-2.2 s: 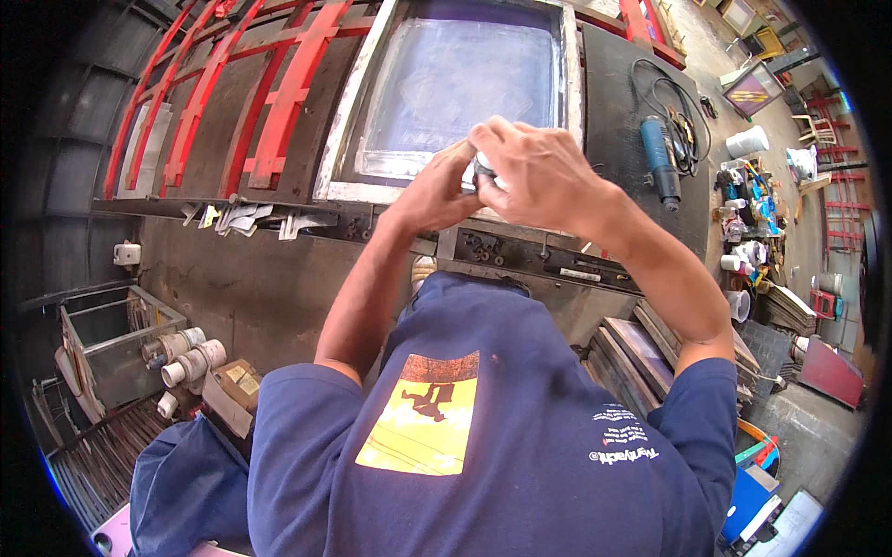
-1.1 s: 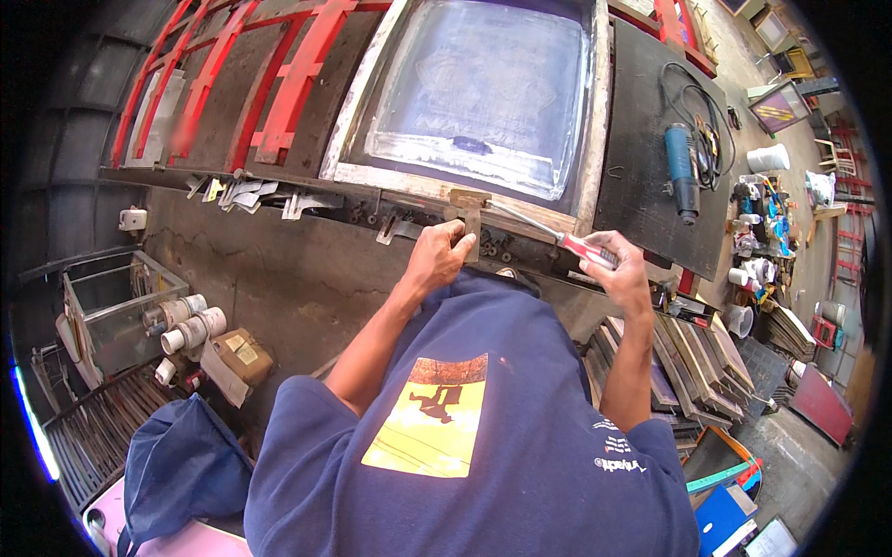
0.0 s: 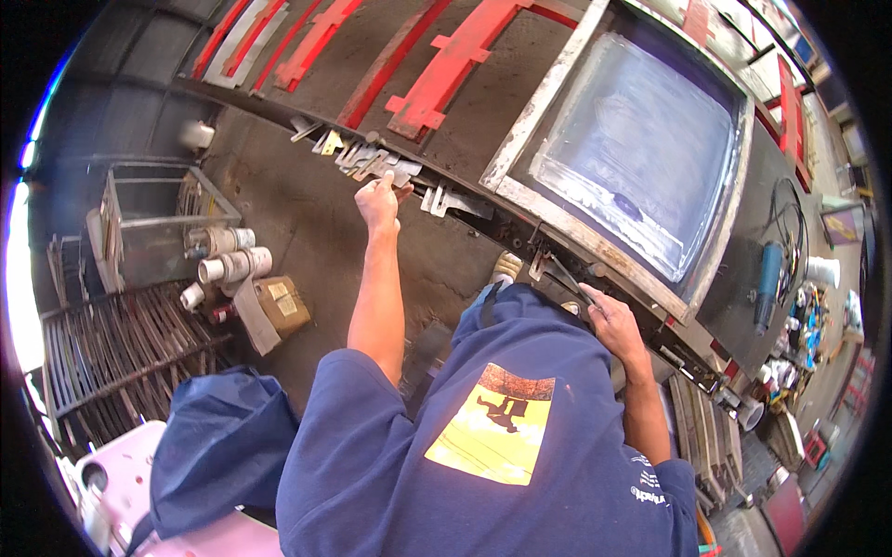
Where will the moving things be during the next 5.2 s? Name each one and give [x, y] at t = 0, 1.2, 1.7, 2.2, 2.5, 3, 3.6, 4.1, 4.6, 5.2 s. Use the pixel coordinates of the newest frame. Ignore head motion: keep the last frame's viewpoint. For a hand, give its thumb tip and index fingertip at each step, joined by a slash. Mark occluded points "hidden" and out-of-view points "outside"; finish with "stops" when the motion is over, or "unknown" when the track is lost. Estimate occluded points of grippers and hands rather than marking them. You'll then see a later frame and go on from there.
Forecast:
wooden printing screen with purple mesh and white ink: [638, 150] [659, 158] [651, 141] [820, 282] [828, 415] [792, 412] [777, 387] [789, 374] [792, 379] [771, 437]
screwdriver with red and white handle: [588, 299] [646, 325] [646, 325] [646, 325] [646, 325] hidden hidden hidden hidden hidden
left hand: [390, 170]/[397, 179] [515, 146]/[505, 131] [518, 106]/[499, 135] [758, 190]/[737, 202] unknown
right hand: [595, 308]/[586, 285] [668, 317]/[676, 308] [705, 278]/[692, 295] [741, 406]/[735, 403] [742, 467]/[739, 454] [716, 422]/[705, 416] [722, 411]/[713, 406] [750, 386]/[749, 383] [693, 459]/[682, 460] [608, 476]/[595, 473]

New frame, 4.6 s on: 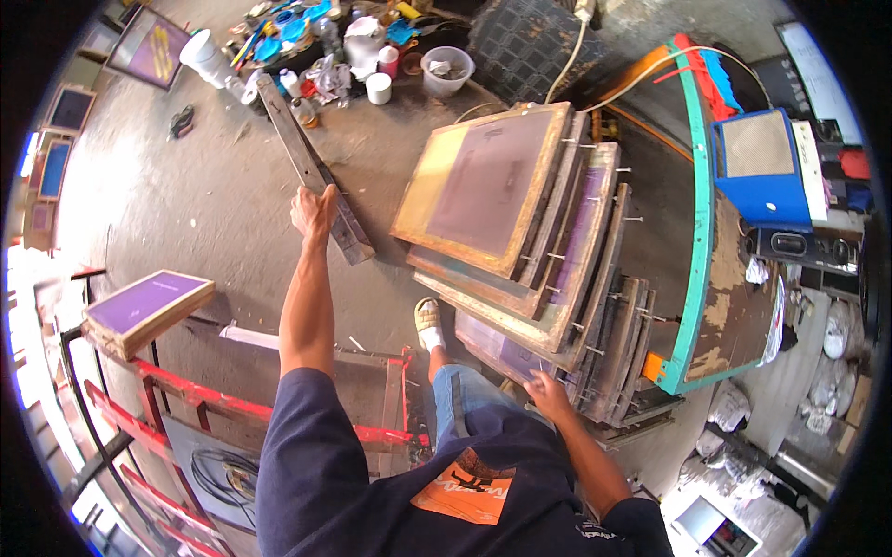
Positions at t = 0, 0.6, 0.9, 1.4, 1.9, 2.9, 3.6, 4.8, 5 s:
wooden printing screen with purple mesh and white ink: [318, 174] [453, 116] [485, 147] [568, 186] hidden hidden hidden hidden hidden
wooden printing screen with purple mesh and black ink: hidden hidden hidden hidden [520, 537] [534, 536] [572, 519] [649, 533] [633, 552]
left hand: [332, 189]/[312, 196] [450, 164]/[429, 154] [495, 192]/[479, 174] [538, 266]/[526, 243] [628, 473]/[636, 459] [576, 530]/[575, 522] [588, 538]/[582, 524] outside outside
right hand: [523, 386]/[531, 374] [552, 459]/[551, 463] [531, 486]/[531, 486] [493, 484]/[492, 484] [508, 492]/[502, 490] [528, 529]/[515, 539] [558, 519]/[554, 527] [622, 516]/[622, 498] [629, 506]/[636, 486]

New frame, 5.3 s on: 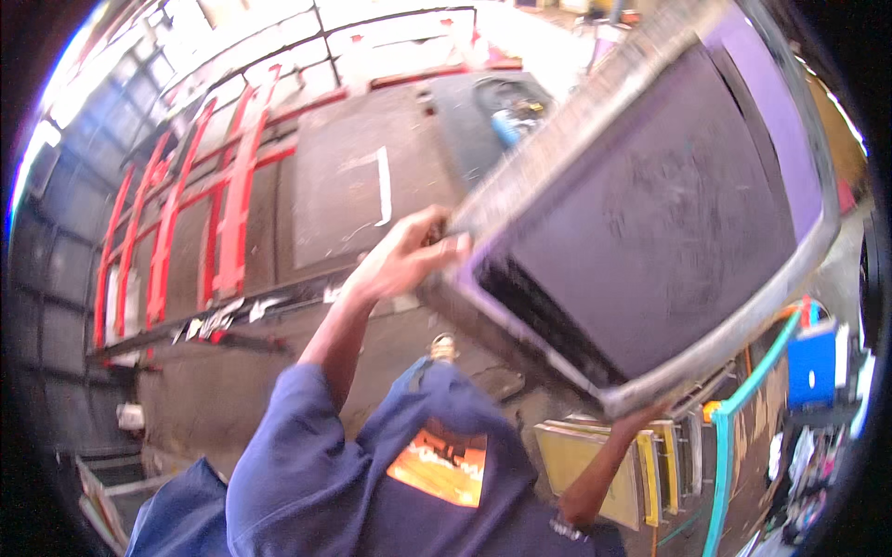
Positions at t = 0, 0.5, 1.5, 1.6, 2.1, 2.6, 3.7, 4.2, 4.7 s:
wooden printing screen with purple mesh and black ink: [655, 216] [380, 155] [365, 176] [363, 179] [352, 170] stops
screwdriver with red and white handle: [432, 250] [432, 250] [432, 250] [432, 250] [432, 250] [422, 261] [487, 274] [486, 265] [479, 246]
left hand: [458, 250]/[452, 234] [266, 240]/[286, 273] [280, 235]/[290, 262] [277, 234]/[283, 255] [334, 261]/[326, 242] [346, 267]/[340, 254] [398, 267]/[405, 249] [412, 278]/[408, 277] [414, 272]/[409, 271]
right hand: [665, 401]/[658, 383] [539, 170]/[533, 185] [472, 164]/[481, 186] [466, 167]/[480, 185] [461, 264]/[476, 246] [436, 273]/[448, 254] [516, 280]/[519, 276] [514, 269]/[520, 264] [511, 249]/[517, 240]

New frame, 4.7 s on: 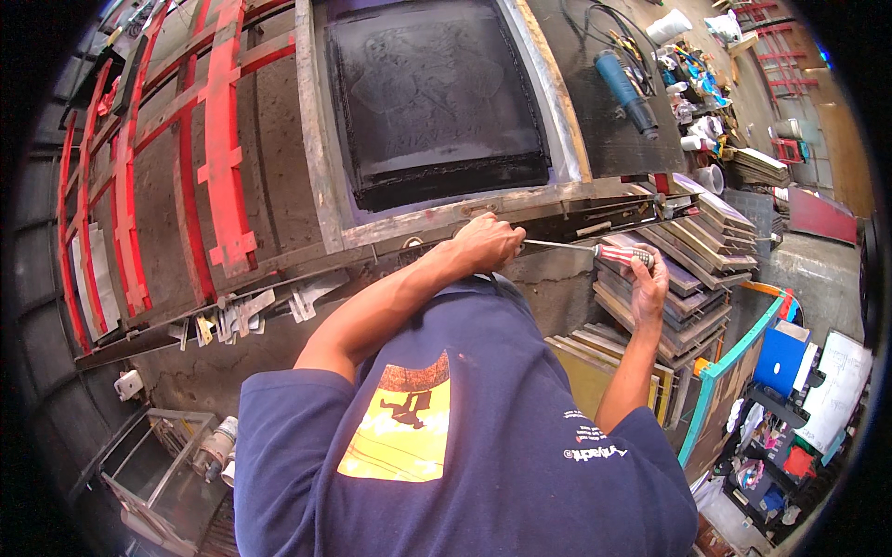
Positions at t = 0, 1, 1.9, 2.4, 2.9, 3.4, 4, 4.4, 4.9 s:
screwdriver with red and white handle: [610, 252] [566, 184] [532, 192] [553, 201] [545, 179] [533, 170] [517, 167] [506, 165] [522, 174]
left hand: [519, 249]/[508, 243] [513, 206]/[510, 202] [526, 217]/[534, 195] [550, 221]/[546, 198] [531, 201]/[533, 181] [535, 192]/[530, 172] [532, 189]/[519, 173] [530, 188]/[514, 174] [535, 196]/[520, 179]
right hand: [635, 258]/[637, 245] [565, 185]/[586, 156] [534, 209]/[533, 181] [536, 167]/[552, 167] [528, 137]/[549, 154] [526, 136]/[532, 148] [523, 176]/[527, 182] [531, 199]/[522, 177] [551, 196]/[548, 163]

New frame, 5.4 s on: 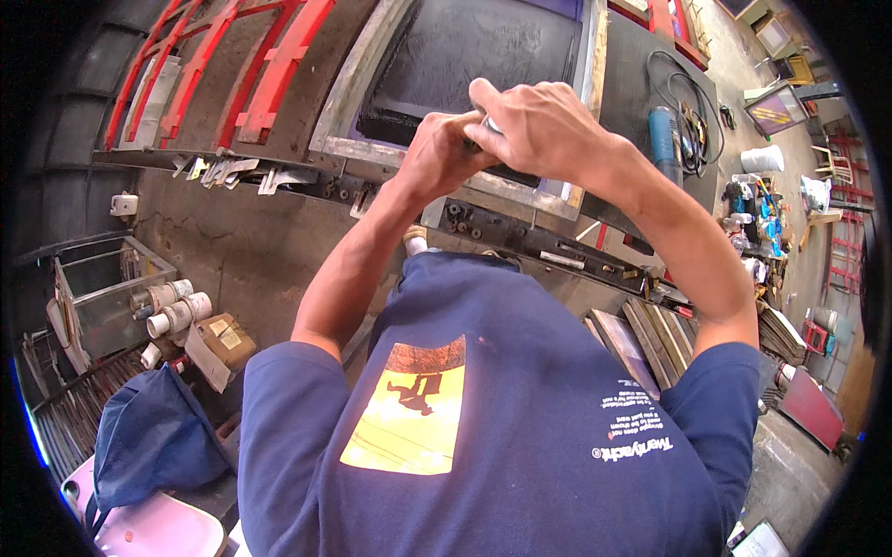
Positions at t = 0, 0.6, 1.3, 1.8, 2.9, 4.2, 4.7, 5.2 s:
screwdriver with red and white handle: [491, 128] [479, 125] [505, 117] [498, 124] [563, 200] [466, 126] [427, 137] [426, 124]
left hand: [501, 153]/[488, 138] [487, 147]/[477, 121] [504, 147]/[498, 128] [503, 147]/[493, 122] [473, 211]/[471, 205] [442, 165]/[440, 157] [433, 165]/[437, 149] [436, 150]/[427, 144]
right hand: [484, 140]/[493, 113] [480, 136]/[486, 113] [498, 128]/[515, 108] [492, 137]/[510, 109] [573, 197]/[580, 185] [457, 130]/[473, 108] [414, 148]/[433, 122] [423, 148]/[427, 116]

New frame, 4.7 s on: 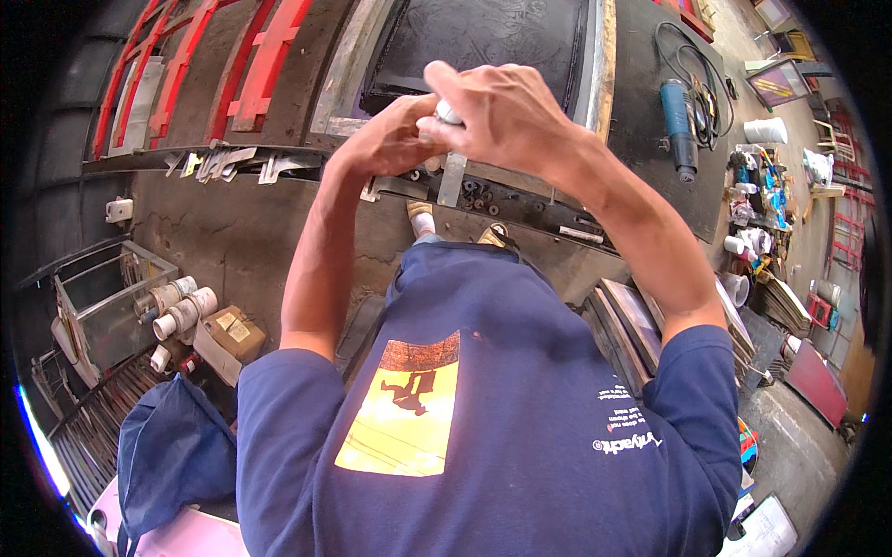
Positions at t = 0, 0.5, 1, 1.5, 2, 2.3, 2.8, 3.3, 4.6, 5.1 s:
left hand: [450, 143]/[452, 125] [453, 126]/[442, 120] [454, 137]/[450, 123] [445, 135]/[440, 116] [430, 140]/[423, 103] [436, 131]/[430, 100] [443, 132]/[438, 103] [448, 122]/[448, 107] [447, 114]/[443, 100] [448, 131]/[441, 92]
right hand: [434, 126]/[453, 98] [445, 126]/[446, 91] [371, 120]/[421, 103] [369, 90]/[412, 105] [339, 100]/[387, 105] [350, 84]/[394, 95] [357, 81]/[398, 95] [378, 72]/[410, 83] [363, 60]/[395, 67] [359, 122]/[378, 119]

